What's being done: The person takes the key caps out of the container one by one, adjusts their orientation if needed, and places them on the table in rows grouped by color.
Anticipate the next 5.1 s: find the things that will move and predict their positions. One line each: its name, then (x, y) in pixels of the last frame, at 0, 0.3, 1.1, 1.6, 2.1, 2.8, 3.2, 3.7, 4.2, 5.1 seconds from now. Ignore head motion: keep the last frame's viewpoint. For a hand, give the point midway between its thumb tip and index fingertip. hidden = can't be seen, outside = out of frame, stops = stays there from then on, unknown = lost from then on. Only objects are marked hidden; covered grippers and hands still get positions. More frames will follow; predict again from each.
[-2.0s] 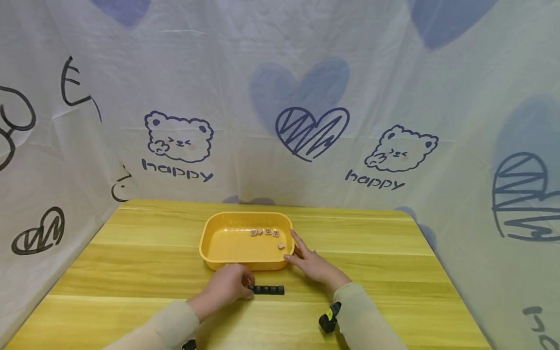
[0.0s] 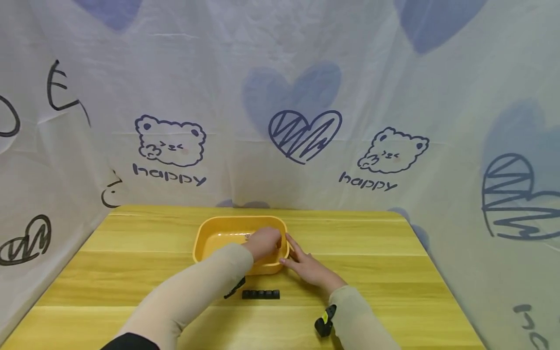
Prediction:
pale pink keycap: hidden hidden (267, 241) (266, 255) (271, 283) (277, 299) stops
left hand: (276, 244) (273, 248) (270, 241) (268, 252) (271, 278) (278, 294) (278, 296) (277, 297) (276, 294) (272, 262)

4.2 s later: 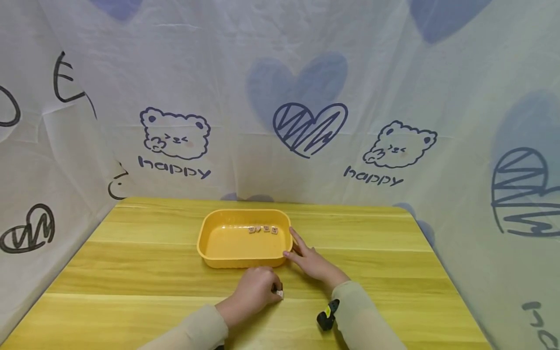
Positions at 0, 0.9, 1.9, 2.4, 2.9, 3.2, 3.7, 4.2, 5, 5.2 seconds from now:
pale pink keycap: (251, 229) (251, 229) hidden hidden (251, 238) (257, 240) (265, 248) (270, 274) (270, 296) (269, 295)
left hand: (279, 288) (276, 256) (255, 233) (252, 235) (256, 240) (261, 238) (267, 246) (270, 269) (269, 293) (269, 290)

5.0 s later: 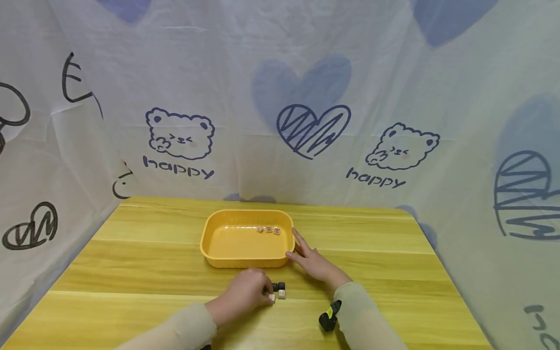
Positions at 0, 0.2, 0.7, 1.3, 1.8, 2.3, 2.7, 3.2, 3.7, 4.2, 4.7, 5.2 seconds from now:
pale pink keycap: (260, 229) (260, 229) (260, 229) (260, 229) (260, 229) (260, 229) (263, 231) (261, 242) (262, 242) (263, 243) (271, 260) (262, 281)
left hand: (271, 293) (271, 290) (272, 287) (274, 277) (272, 242) (267, 234) (263, 233) (262, 239) (264, 244) (268, 243) (273, 258) (262, 277)

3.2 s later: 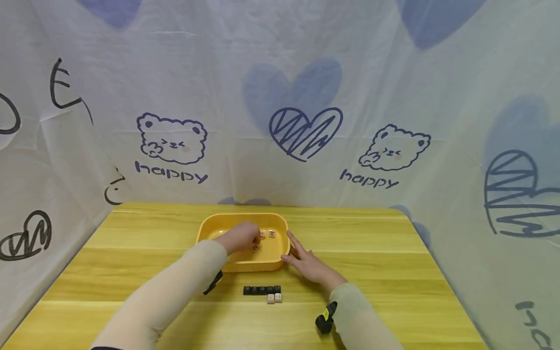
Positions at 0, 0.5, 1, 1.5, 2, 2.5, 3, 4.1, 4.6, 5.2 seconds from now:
pale pink keycap: (255, 245) (257, 246) (258, 247) (265, 263) (257, 285) (260, 297) stops
left hand: (257, 242) (259, 247) (263, 246) (268, 261) (257, 281) (259, 291) (260, 293) (265, 267) (264, 241) (263, 239)

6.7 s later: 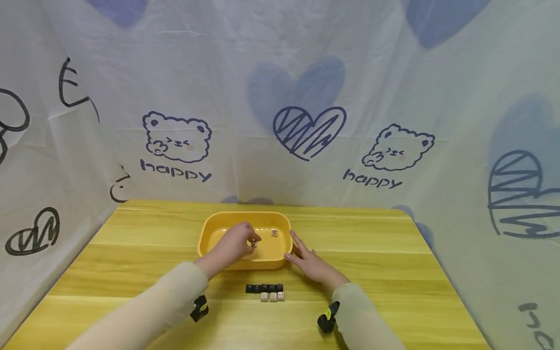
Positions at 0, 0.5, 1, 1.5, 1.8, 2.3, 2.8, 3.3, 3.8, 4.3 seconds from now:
pale pink keycap: (253, 242) (261, 269) (254, 291) (253, 297) (251, 297) (256, 295) stops
left hand: (257, 241) (264, 264) (255, 286) (254, 294) (252, 291) (255, 289) (258, 289) (267, 275) (278, 241) (274, 235)

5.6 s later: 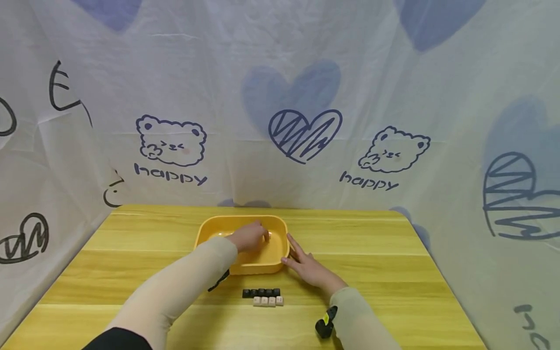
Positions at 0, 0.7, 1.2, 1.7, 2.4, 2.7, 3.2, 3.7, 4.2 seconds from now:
pale pink keycap: (265, 236) (260, 241) (257, 244) (260, 240) (249, 257) (240, 265) (238, 289) (241, 300) (242, 299)
left hand: (264, 239) (264, 245) (257, 244) (263, 239) (252, 254) (244, 260) (240, 283) (243, 294) (243, 294)

